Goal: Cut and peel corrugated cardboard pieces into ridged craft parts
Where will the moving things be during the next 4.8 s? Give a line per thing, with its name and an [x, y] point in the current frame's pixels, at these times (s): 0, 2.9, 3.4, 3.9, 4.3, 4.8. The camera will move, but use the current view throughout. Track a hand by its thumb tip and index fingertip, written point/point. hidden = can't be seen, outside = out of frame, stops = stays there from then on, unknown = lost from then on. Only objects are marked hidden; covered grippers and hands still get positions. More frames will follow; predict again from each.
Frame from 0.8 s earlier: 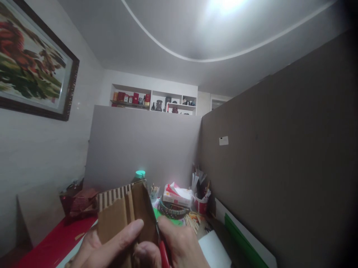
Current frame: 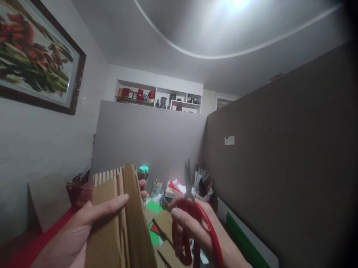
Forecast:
brown corrugated cardboard piece: [119, 222] [159, 196] [126, 201] [113, 194] stops
red-handled scissors: [194, 212] [202, 212] [173, 233] [157, 250] stops
right hand: [181, 213]/[171, 211] [182, 201]/[189, 200] [150, 232]/[160, 226] outside/[145, 248] [136, 261]/[145, 248] [138, 258]/[149, 260]

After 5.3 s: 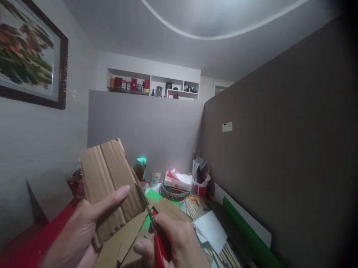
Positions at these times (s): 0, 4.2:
right hand: [137, 245]/[153, 249] [138, 233]/[154, 224]

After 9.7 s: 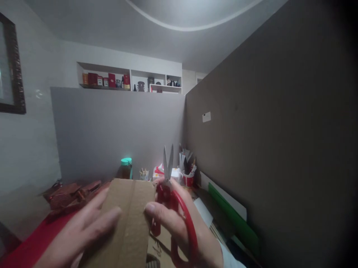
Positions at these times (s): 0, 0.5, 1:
brown corrugated cardboard piece: [124, 227] [106, 203] [94, 187]
red-handled scissors: [169, 199] [157, 209] [145, 218]

